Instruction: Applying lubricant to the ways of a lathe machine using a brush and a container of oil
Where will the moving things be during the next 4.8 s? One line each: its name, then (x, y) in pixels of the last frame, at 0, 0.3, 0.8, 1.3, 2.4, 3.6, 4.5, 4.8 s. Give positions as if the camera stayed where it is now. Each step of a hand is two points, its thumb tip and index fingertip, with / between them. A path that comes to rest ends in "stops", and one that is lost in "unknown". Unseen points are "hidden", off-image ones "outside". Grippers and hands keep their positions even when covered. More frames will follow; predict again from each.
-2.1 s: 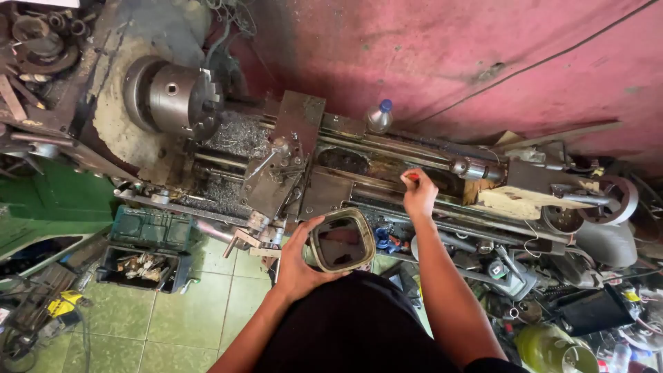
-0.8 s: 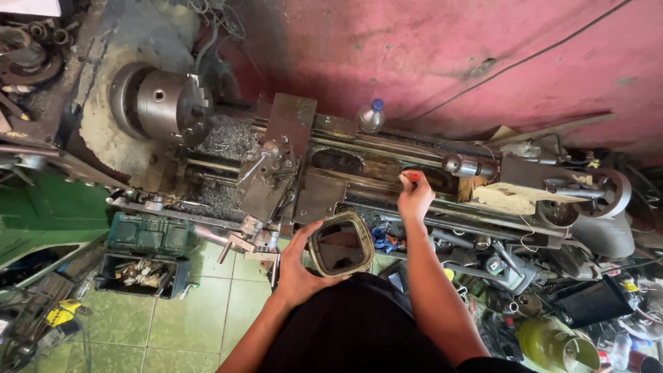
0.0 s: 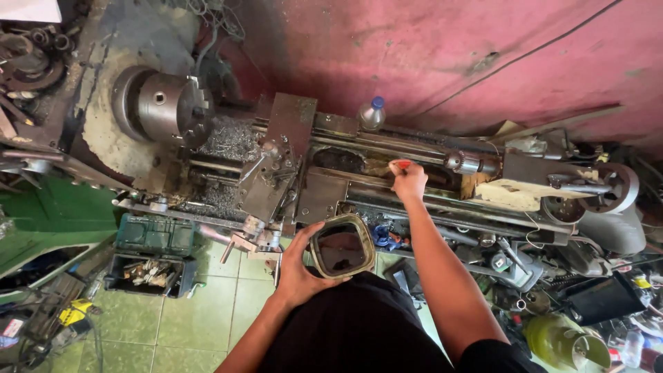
red-tipped paintbrush: (400, 167) (388, 167) (403, 165) (412, 171) (391, 172) (397, 181) (404, 175) (399, 177)
right hand: (393, 166)/(391, 167) (393, 168)/(382, 160) (397, 162)/(397, 162) (408, 168)/(405, 168) (399, 172)/(388, 165) (401, 182)/(394, 178) (399, 177)/(397, 175) (407, 179)/(398, 172)

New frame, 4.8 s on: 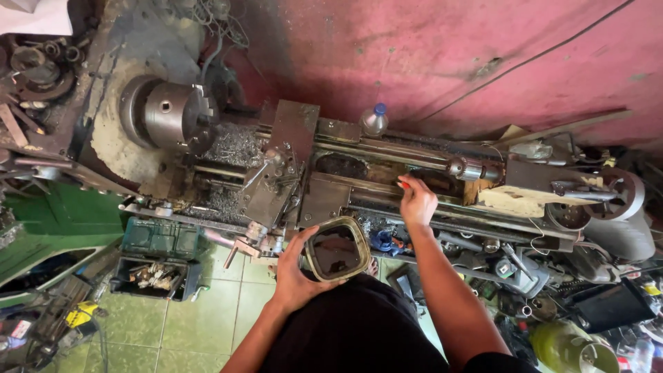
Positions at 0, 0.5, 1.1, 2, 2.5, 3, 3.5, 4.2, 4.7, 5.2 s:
square plastic oil container: (337, 249) (336, 250) (336, 252) (329, 253) (316, 249) (313, 250) (314, 252) stops
red-tipped paintbrush: (401, 182) (396, 181) (383, 184) (401, 173) (395, 177) (414, 174) (408, 173) (377, 182) (415, 185) (399, 181)
left hand: (343, 280)/(316, 228) (343, 279)/(316, 228) (343, 281)/(316, 230) (336, 284)/(310, 230) (320, 280)/(298, 225) (316, 280)/(295, 226) (319, 283)/(297, 228) stops
right hand: (409, 183)/(400, 177) (406, 189)/(396, 174) (394, 187)/(380, 180) (400, 169)/(402, 171) (402, 185)/(392, 173) (416, 180)/(411, 170) (407, 169)/(406, 171) (384, 188)/(375, 177) (418, 184)/(418, 182) (399, 182)/(398, 173)

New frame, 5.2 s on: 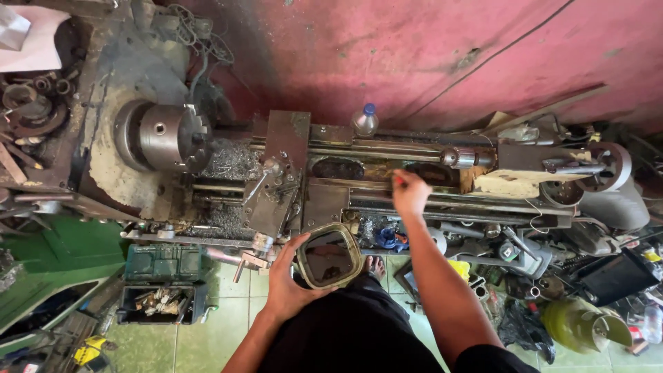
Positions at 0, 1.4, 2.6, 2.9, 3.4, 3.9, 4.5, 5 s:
square plastic oil container: (328, 257) (336, 255) (331, 254) (332, 255) (326, 256) (324, 256) (325, 256) (314, 256)
red-tipped paintbrush: (398, 178) (416, 175) (452, 177) (396, 173) (453, 176) (377, 174) (381, 181) (418, 172)
left hand: (336, 286)/(308, 235) (343, 284)/(317, 232) (338, 284)/(310, 233) (339, 285)/(312, 232) (333, 286)/(305, 234) (332, 284)/(304, 233) (330, 285)/(305, 232) (321, 287)/(293, 236)
right hand: (398, 179)/(395, 171) (415, 176)/(417, 173) (452, 169)/(455, 168) (395, 177)/(395, 172) (453, 171)/(460, 170) (374, 179)/(376, 172) (377, 176)/(378, 175) (416, 170)/(422, 165)

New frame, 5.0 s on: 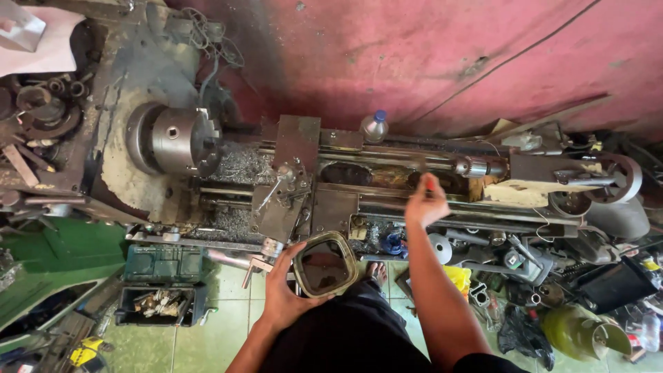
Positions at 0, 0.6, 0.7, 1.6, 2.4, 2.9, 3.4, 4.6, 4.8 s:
square plastic oil container: (325, 264) (326, 262) (326, 261) (314, 261) (309, 261) (305, 260) (309, 259) (319, 263) (319, 264)
red-tipped paintbrush: (427, 179) (361, 168) (351, 167) (348, 167) (354, 164) (346, 151) (326, 161) (371, 163) (382, 158)
left hand: (332, 295)/(304, 243) (333, 290)/(305, 239) (332, 291)/(305, 239) (323, 289)/(291, 240) (320, 289)/(287, 242) (315, 288)/(281, 242) (319, 287)/(285, 241) (328, 292)/(297, 242) (329, 294)/(297, 243)
right hand: (425, 177)/(430, 173) (357, 171)/(356, 165) (349, 170)/(348, 163) (346, 172)/(343, 164) (352, 166)/(345, 163) (351, 153)/(341, 151) (341, 166)/(322, 160) (385, 173)/(372, 161) (394, 165)/(382, 156)

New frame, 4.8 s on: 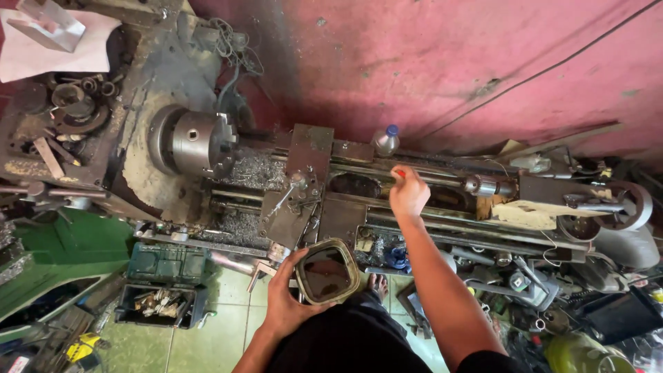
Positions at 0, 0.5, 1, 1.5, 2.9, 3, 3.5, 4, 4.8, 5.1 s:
square plastic oil container: (327, 271) (333, 274) (336, 275) (347, 268) (378, 221) (374, 222) (351, 239) (354, 249) (344, 251) (344, 249)
red-tipped paintbrush: (394, 172) (394, 182) (400, 171) (470, 201) (405, 220) (416, 222) (407, 211) (407, 172) (402, 170) (430, 174)
left hand: (335, 302)/(307, 250) (339, 304)/(313, 251) (344, 306)/(315, 253) (356, 297)/(326, 246) (385, 250)/(358, 202) (378, 250)/(353, 203) (358, 271)/(332, 221) (358, 282)/(334, 228) (352, 280)/(324, 229) (351, 278)/(323, 227)
right hand: (404, 180)/(394, 170) (398, 196)/(395, 180) (403, 168)/(404, 168) (471, 198)/(472, 196) (403, 225)/(405, 225) (421, 221)/(422, 221) (429, 215)/(423, 218) (407, 168)/(410, 175) (409, 165)/(411, 169) (436, 172)/(437, 167)

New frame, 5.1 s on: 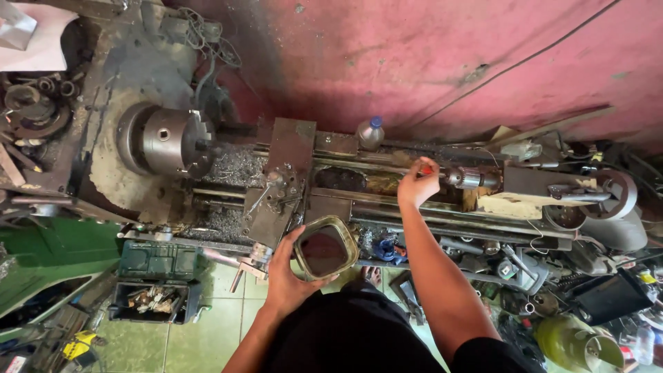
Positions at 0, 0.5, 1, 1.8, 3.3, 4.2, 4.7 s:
red-tipped paintbrush: (415, 166) (406, 166) (395, 161) (448, 180) (421, 178) (441, 182) (454, 192)
right hand: (421, 163)/(423, 158) (415, 164)/(414, 171) (400, 160)/(401, 159) (455, 188)/(457, 187) (425, 179)/(427, 178) (442, 187)/(442, 182) (453, 190)/(457, 187)

